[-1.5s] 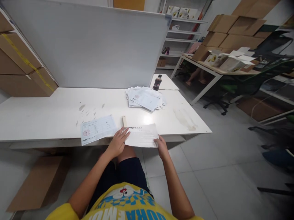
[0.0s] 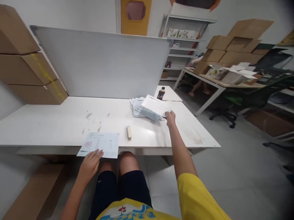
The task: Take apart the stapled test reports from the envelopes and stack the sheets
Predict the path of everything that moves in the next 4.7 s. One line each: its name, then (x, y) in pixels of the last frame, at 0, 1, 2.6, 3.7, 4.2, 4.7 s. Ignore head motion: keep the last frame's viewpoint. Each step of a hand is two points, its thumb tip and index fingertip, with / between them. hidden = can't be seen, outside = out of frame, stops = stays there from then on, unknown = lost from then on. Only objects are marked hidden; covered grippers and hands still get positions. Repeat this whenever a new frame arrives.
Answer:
blue report sheet with red stamp: (100, 145) (142, 154) hidden (153, 106) (150, 105) (109, 123)
fanned bunch of report sheets: hidden hidden hidden (150, 105) (148, 104) (101, 126)
left hand: (99, 159)/(106, 152) (130, 176)/(137, 171) (122, 130)/(125, 128) (120, 129)/(123, 130) (120, 130)/(123, 130) (100, 130)/(101, 126)
right hand: (166, 112)/(167, 110) (156, 160)/(153, 153) unknown

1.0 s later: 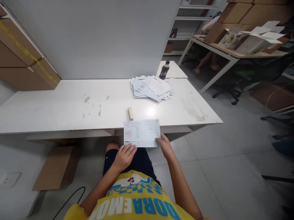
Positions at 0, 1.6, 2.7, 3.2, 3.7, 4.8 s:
blue report sheet with red stamp: (142, 133) hidden (153, 86) (149, 84) (107, 106) (102, 113)
fanned bunch of report sheets: hidden hidden (149, 84) (147, 83) (99, 110) (90, 119)
left hand: (131, 153)/(138, 148) (121, 112)/(124, 110) (119, 112)/(122, 112) (119, 112)/(121, 112) (98, 114)/(98, 109) (29, 153)/(20, 152)

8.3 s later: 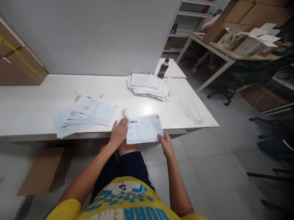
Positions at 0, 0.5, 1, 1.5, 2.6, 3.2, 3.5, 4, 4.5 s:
white printed report sheet: hidden hidden hidden hidden (87, 114) (102, 127) (110, 141) (115, 140) (122, 139)
blue report sheet with red stamp: (97, 110) (97, 110) (97, 110) (99, 118) (120, 145) (123, 142) (108, 141) (112, 140) (121, 141)
PONY report with printed table: (144, 129) (155, 84) (145, 87) stops
left hand: (127, 127)/(129, 119) (125, 127)/(128, 119) (126, 131)/(128, 122) (114, 137)/(111, 127) (98, 129)/(96, 121) (101, 142)/(105, 139) (119, 157)/(123, 154) (120, 159)/(125, 154) (96, 148)/(94, 141)
right hand: (159, 134)/(158, 131) (167, 93)/(166, 91) unknown

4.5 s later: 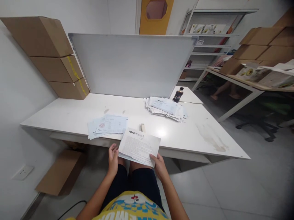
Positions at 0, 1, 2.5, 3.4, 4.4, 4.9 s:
white printed report sheet: (140, 147) (153, 150) (163, 146) (147, 151) (162, 110) (166, 109)
blue report sheet with red stamp: (138, 149) (152, 152) (162, 148) (148, 155) hidden hidden
left hand: (118, 149)/(116, 144) (138, 151)/(137, 154) (145, 144)/(144, 150) (135, 150)/(136, 154) (133, 129)/(132, 125) (113, 140)/(112, 134)
right hand: (151, 154)/(149, 150) (167, 152)/(166, 148) (148, 141)/(142, 135) (146, 163)/(139, 152) (157, 118)/(162, 113) (142, 151)/(139, 148)

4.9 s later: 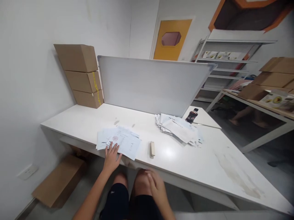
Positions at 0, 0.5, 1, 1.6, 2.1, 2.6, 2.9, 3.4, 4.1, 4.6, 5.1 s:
blue report sheet with red stamp: (125, 144) (135, 146) (135, 149) (135, 146) (135, 151) (145, 160) (150, 163) (155, 165) (161, 162) (171, 169) (158, 168)
pale blue report sheet: hidden hidden (131, 148) (132, 149) (130, 152) (134, 156) (138, 160) (143, 162) (152, 164) (143, 159) (149, 159)
white sheet with small print: hidden hidden hidden hidden hidden hidden (131, 148) (130, 154) (118, 137) stops
left hand: (121, 153)/(121, 146) (126, 157)/(132, 154) (121, 145)/(121, 140) (122, 141)/(117, 134) (119, 138)/(119, 140) (125, 150)/(125, 148) (128, 153)/(129, 153) (127, 151)/(129, 152) (140, 158)/(140, 153) (137, 155)/(137, 153) (138, 158)/(143, 157)
right hand: (151, 172)/(148, 167) (143, 160)/(138, 162) (143, 164)/(138, 163) (141, 155)/(138, 160) (137, 157)/(136, 152) (151, 168)/(152, 159) (158, 167)/(158, 160) (164, 170)/(164, 163) (171, 169)/(170, 163) (185, 182)/(182, 172) (164, 179)/(165, 171)

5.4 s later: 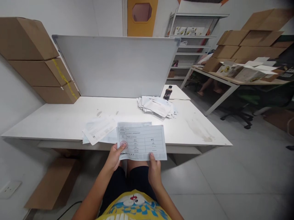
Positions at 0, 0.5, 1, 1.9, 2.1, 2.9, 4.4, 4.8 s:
blue report sheet with red stamp: (142, 143) (137, 144) (137, 146) (140, 156) (140, 155) (150, 146) (159, 144) (145, 149)
pale blue report sheet: (135, 138) (135, 142) (135, 144) (140, 156) (140, 155) (150, 146) (159, 144) (144, 149)
left hand: (126, 144)/(127, 141) (124, 145)/(126, 143) (123, 147)/(125, 144) (124, 150)/(126, 153) (125, 150)/(128, 152) (141, 148)/(142, 146) (145, 145)/(144, 148) (136, 152)/(137, 150)
right hand: (150, 153)/(152, 145) (154, 149)/(151, 144) (152, 150)/(150, 146) (155, 154)/(154, 147) (155, 151)/(152, 149) (163, 140)/(160, 136) (142, 139)/(138, 133) (143, 165)/(139, 154)

